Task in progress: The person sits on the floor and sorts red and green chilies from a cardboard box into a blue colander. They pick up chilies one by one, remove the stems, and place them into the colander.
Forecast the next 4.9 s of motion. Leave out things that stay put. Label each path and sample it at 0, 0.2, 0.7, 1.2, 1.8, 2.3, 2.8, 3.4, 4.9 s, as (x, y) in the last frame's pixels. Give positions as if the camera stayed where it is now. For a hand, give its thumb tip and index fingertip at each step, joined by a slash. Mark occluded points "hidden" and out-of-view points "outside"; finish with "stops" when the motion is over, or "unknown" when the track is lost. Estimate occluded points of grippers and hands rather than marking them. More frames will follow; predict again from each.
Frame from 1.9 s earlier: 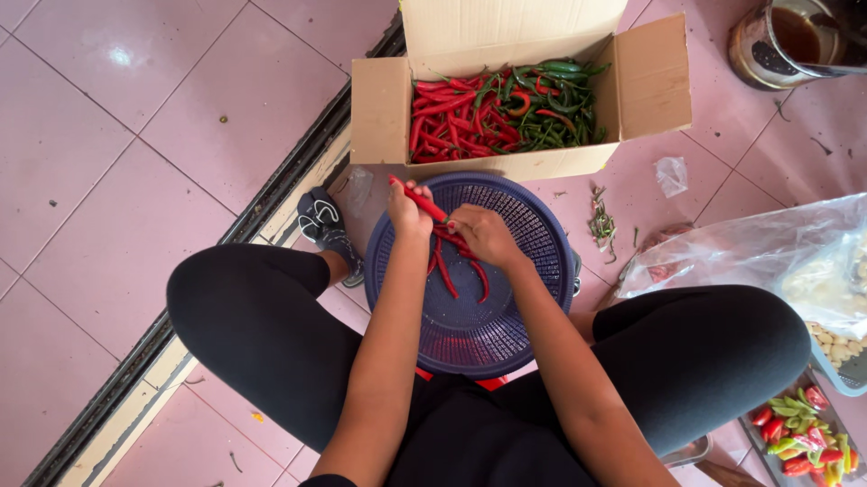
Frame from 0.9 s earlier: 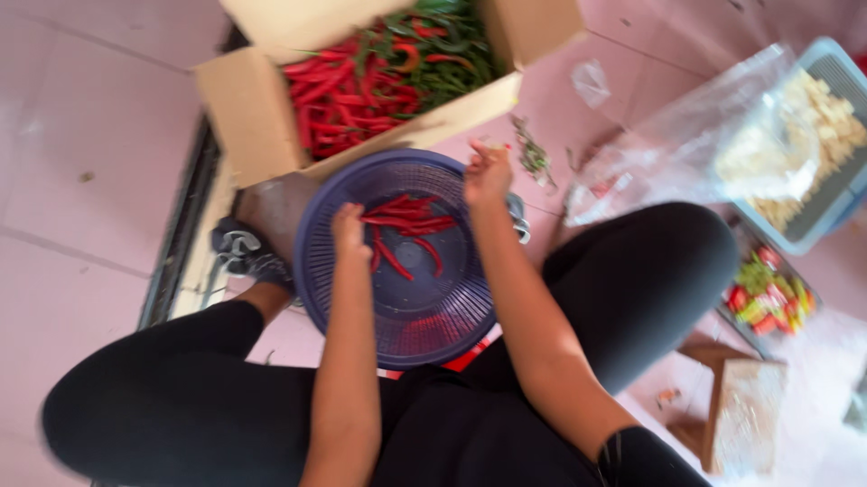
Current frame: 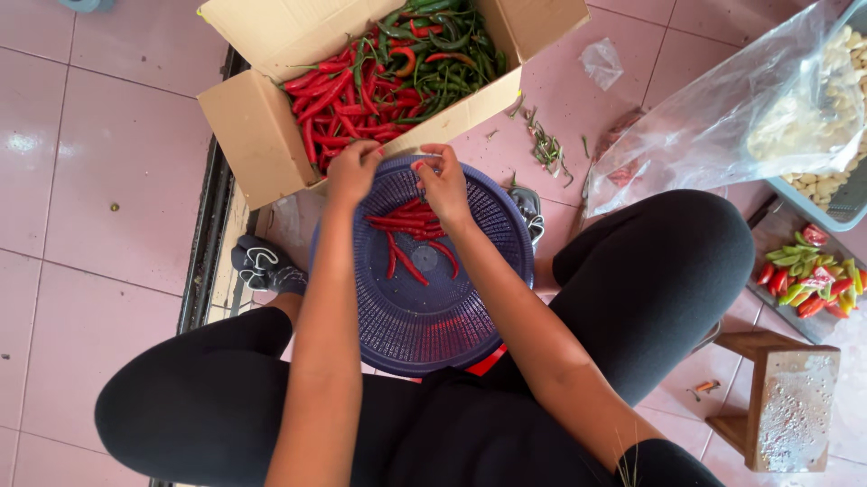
small wooden stool: (788, 406) (788, 406) (788, 406) (788, 406) (788, 406) outside outside (565, 97) (519, 139)
left hand: (387, 131)/(379, 120) (395, 156)/(382, 136) (438, 247)/(418, 205) (394, 213)/(357, 195) (643, 404)/(691, 379) (705, 422)/(762, 403) (387, 151)/(379, 126) (346, 222)/(323, 203) (306, 146)/(289, 147)
right hand: (410, 152)/(414, 131) (419, 166)/(423, 141) (484, 234)/(517, 210) (678, 311)/(699, 293) (747, 386)/(746, 377) (788, 405)/(791, 404) (778, 271)/(810, 257) (570, 152)/(575, 131) (468, 54)/(510, 31)

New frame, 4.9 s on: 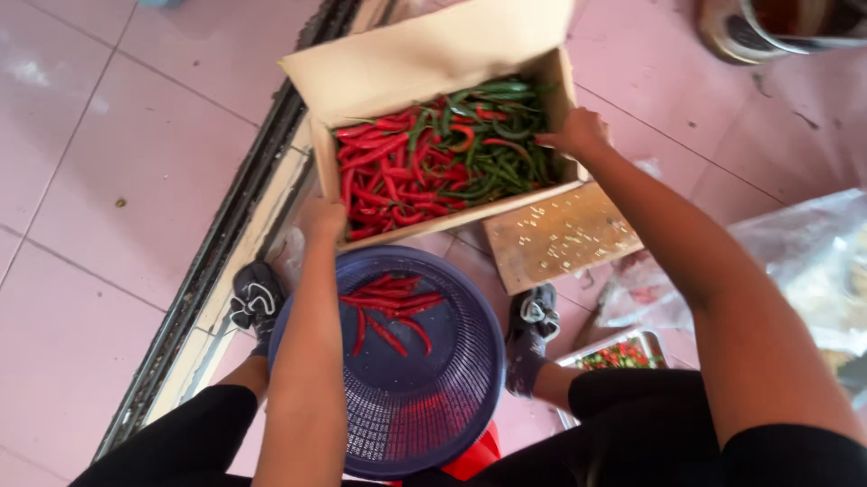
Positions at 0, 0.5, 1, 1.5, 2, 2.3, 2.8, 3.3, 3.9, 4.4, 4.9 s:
open cardboard box of chilies: (444, 146) (447, 110) (628, 207) (641, 207) (631, 209) (626, 217) (647, 258) (639, 208) (624, 211) (644, 226) (644, 227)
blue plastic colander: (387, 360) (387, 360) (387, 360) (387, 360) (387, 360) (387, 360) (391, 340) (379, 372) (379, 372) (374, 336) (373, 153)
left hand: (346, 187)/(326, 182) (322, 154)/(314, 150) (453, 229)/(438, 227) (510, 178)/(487, 174) (487, 152)/(472, 135) (483, 165)/(451, 129) (334, 254)/(297, 236) (352, 220)/(348, 190) (511, 279)/(495, 268) (312, 257)/(281, 233) (270, 170)/(252, 176)

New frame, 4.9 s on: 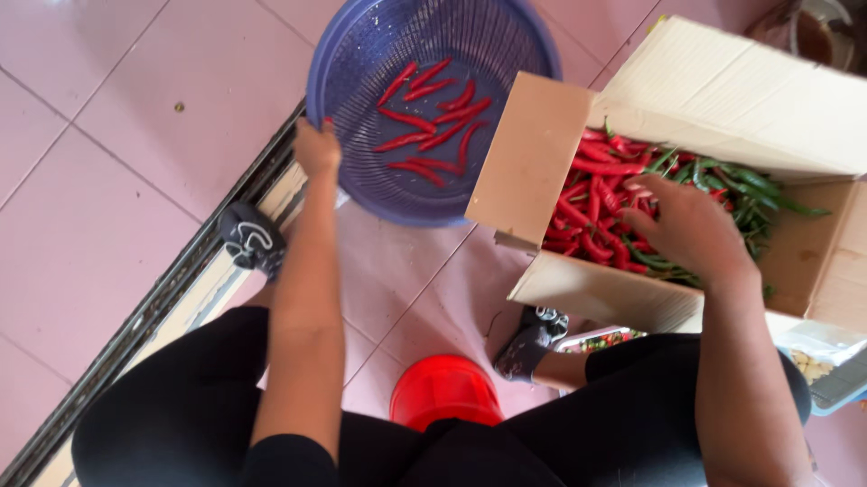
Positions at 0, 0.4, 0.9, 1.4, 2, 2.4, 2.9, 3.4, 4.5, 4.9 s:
open cardboard box of chilies: (691, 210) (690, 215) (688, 208) (708, 194) (678, 200) (539, 215) (451, 240) (443, 250) (454, 252) (387, 232)
blue plastic colander: (433, 108) (517, 31) (486, 97) (486, 97) (486, 97) (486, 97) (486, 97) (547, 26) (619, 182) (614, 194)
left hand: (326, 107)/(306, 111) (439, 52)/(412, 54) (459, 177)/(456, 170) (530, 249)/(523, 236) (545, 235)/(537, 231) (452, 263)/(450, 259) (447, 427)/(457, 431) (495, 186)/(479, 132) (590, 262)/(597, 205) (545, 234)/(524, 220)
right hand: (619, 217)/(627, 187) (609, 260)/(609, 225) (557, 281)/(559, 257) (584, 233)/(590, 222) (552, 242)/(557, 235) (429, 304)/(420, 291) (382, 283)/(390, 268) (522, 120)/(508, 74) (655, 280)/(666, 277) (663, 292)/(669, 286)

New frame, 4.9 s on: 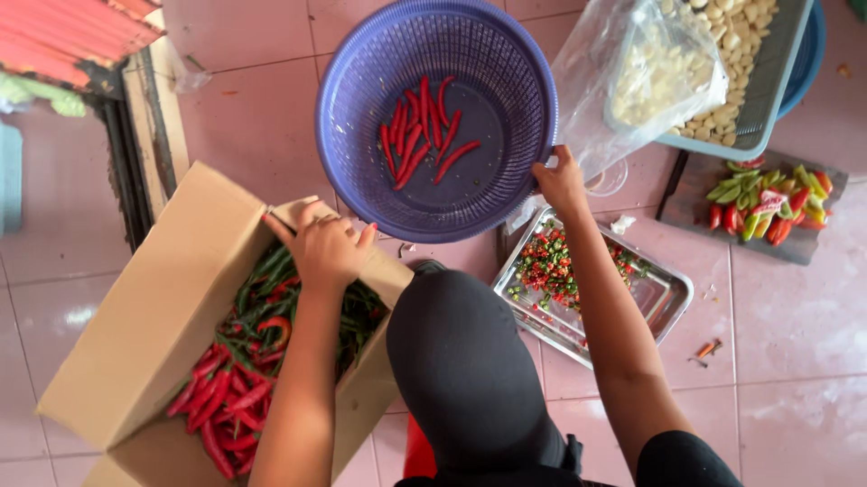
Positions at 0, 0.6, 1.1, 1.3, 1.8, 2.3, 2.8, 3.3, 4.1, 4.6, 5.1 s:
green chili: hidden hidden hidden hidden (302, 248) (275, 259) (290, 251) (401, 101) hidden hidden hidden
green chili: hidden hidden hidden hidden hidden hidden hidden hidden (291, 246) (267, 263) (277, 265)
left hand: (373, 231)/(352, 234) (282, 247)/(277, 226) (296, 319)/(290, 308) (293, 301)/(280, 286) (279, 254)/(262, 249) (262, 262)/(250, 261) (280, 250)/(274, 244) (314, 263)/(298, 248) (276, 242)/(279, 225) (279, 263)/(256, 254) (294, 256)/(276, 250)
right hand: (536, 163)/(543, 149) (364, 134)/(347, 96) (337, 237)/(337, 229) (344, 244)/(343, 230) (311, 241)/(313, 241) (297, 251)/(301, 257) (306, 277)/(273, 251) (384, 102)/(378, 77) (299, 258)/(290, 244) (277, 252)/(252, 253) (286, 240)/(291, 251)

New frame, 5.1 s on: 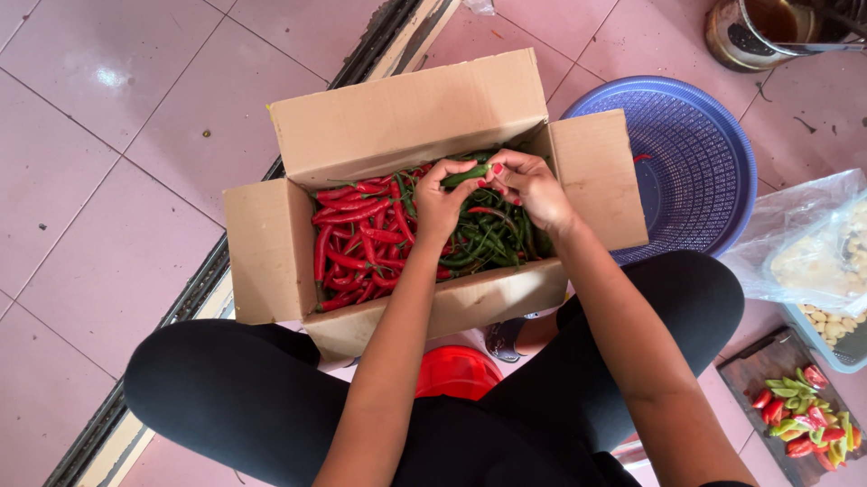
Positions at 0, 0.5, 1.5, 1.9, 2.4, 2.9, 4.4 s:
green chili: (466, 174) (485, 171) hidden hidden hidden hidden hidden
green chili: hidden hidden hidden hidden (494, 167) (493, 157) (654, 111)
left hand: (479, 179)/(473, 164) (497, 175)/(487, 159) (465, 192)/(466, 178) (465, 188)/(469, 175) (478, 177)/(477, 153) (471, 173)/(476, 159) (462, 198)/(458, 175)
right hand: (495, 163)/(490, 174) (515, 165)/(519, 159) (534, 193)/(522, 191) (495, 182)/(492, 168) (475, 192)/(493, 161) (488, 158)/(480, 154) (654, 120)/(675, 89)

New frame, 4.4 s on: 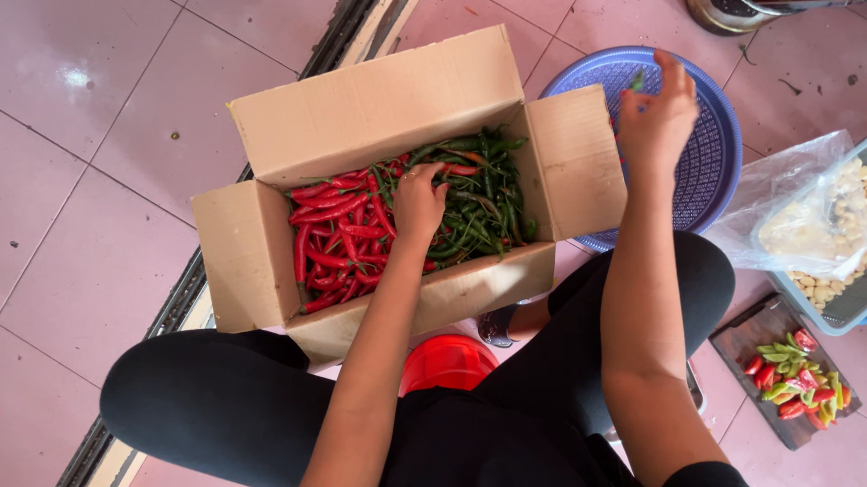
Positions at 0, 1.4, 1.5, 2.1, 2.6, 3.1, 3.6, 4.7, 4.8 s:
green chili: hidden (448, 158) (447, 154) (599, 84) hidden hidden hidden hidden hidden
left hand: (445, 185)/(439, 162) (451, 162)/(452, 147) (448, 161)/(446, 146) (455, 171)/(452, 148) (443, 171)/(448, 154) (459, 160)/(459, 139) (453, 165)/(446, 153) (447, 177)/(449, 184) (448, 182)/(447, 194)
right hand: (636, 92)/(656, 59) (495, 152)/(485, 151) (501, 151)/(491, 138) (615, 89)/(626, 83) (478, 165)/(484, 155) (484, 149)/(482, 151) (471, 161)/(469, 152) (468, 171)/(460, 163) (470, 178)/(459, 169)

